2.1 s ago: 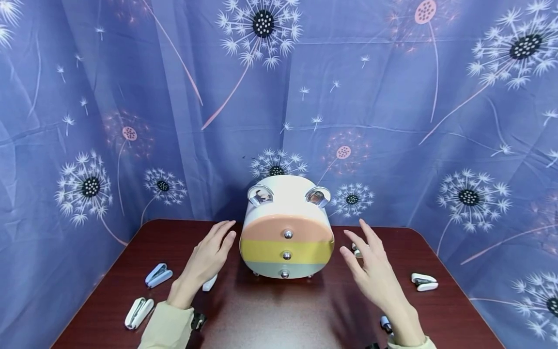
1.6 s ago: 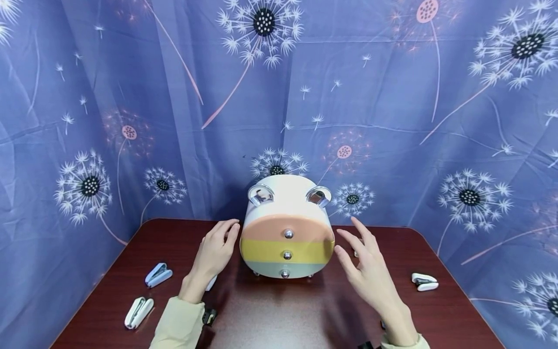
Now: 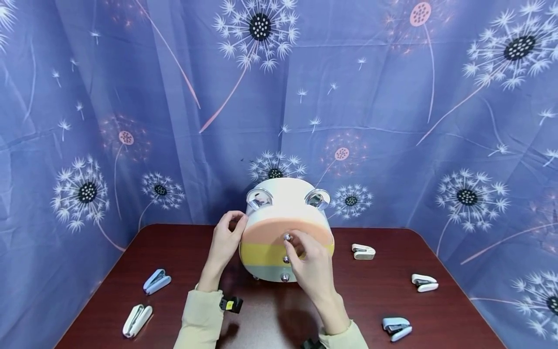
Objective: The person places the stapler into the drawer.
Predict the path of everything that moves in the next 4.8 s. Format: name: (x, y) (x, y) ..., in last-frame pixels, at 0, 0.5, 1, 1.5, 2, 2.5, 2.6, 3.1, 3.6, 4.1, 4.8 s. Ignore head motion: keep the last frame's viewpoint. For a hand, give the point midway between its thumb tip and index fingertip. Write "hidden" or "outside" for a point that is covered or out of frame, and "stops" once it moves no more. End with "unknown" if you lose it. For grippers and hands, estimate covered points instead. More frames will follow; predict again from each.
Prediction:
peach drawer with silver knob: (285, 231) (286, 230) (286, 238) (287, 244) (287, 252) (288, 256) stops
right hand: (289, 238) (286, 238) (287, 249) (288, 263) (289, 277) (292, 284) (293, 284) (318, 295) (370, 309) (390, 325) (391, 327)

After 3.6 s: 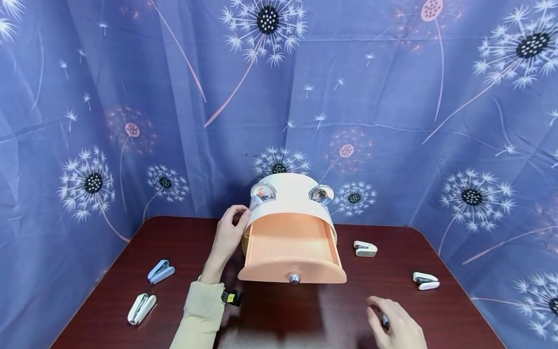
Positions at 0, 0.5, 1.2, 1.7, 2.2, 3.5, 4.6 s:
light blue mini stapler: (386, 321) (386, 321) (394, 323) (387, 288) (374, 253) (287, 244) (271, 248)
right hand: (371, 305) (390, 321) (391, 324) (382, 290) (369, 253) (283, 247) (272, 243)

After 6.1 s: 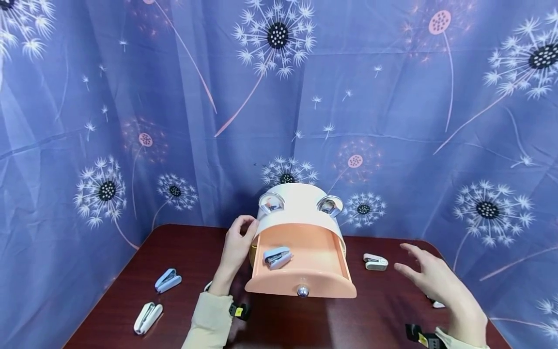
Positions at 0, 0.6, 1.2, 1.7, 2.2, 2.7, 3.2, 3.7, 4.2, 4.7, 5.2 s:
white mini stapler: (438, 303) (438, 303) (438, 303) (439, 297) (441, 299) (449, 286) (442, 268) (413, 254) (370, 250) (327, 248) (309, 258)
right hand: (400, 254) (428, 277) (432, 286) (432, 294) (435, 298) (442, 284) (432, 265) (406, 253) (364, 250) (326, 250) (311, 257)

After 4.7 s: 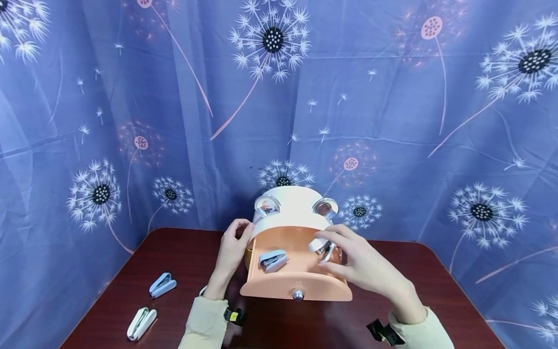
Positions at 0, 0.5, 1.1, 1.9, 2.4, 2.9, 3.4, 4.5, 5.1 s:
white mini stapler: (322, 249) (304, 261) (293, 262) stops
white mini stapler: (372, 264) (372, 264) (372, 264) (372, 264) (372, 264) (372, 264) (372, 264) (365, 261) (362, 255)
right hand: (321, 253) (307, 260) (293, 261) (315, 259) (354, 255) (372, 258) (370, 257) (362, 261) (358, 253)

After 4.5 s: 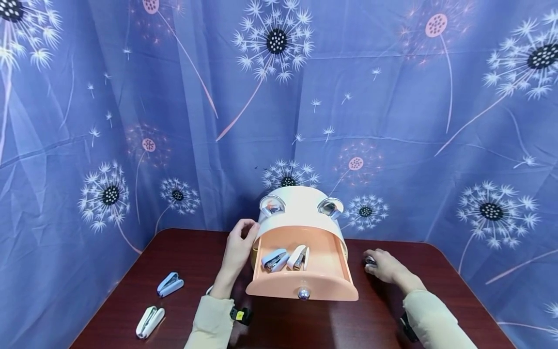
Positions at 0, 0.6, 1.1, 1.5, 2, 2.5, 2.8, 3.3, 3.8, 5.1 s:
white mini stapler: (371, 261) (367, 255) (366, 244) (361, 241) (345, 246) (328, 259) (327, 259) stops
right hand: (367, 261) (364, 253) (360, 244) (354, 242) (339, 251) (323, 263) (319, 264) (311, 267) (318, 253) (304, 296)

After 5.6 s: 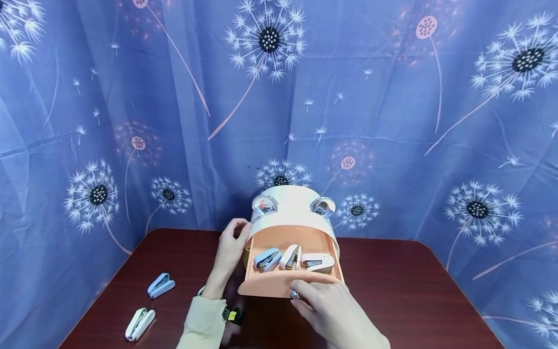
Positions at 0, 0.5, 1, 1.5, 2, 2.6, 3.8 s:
peach drawer with silver knob: (292, 267) (291, 258) (289, 247) (289, 240) stops
right hand: (298, 298) (296, 282) (292, 262) (291, 246) (292, 245) (318, 236) (337, 230)

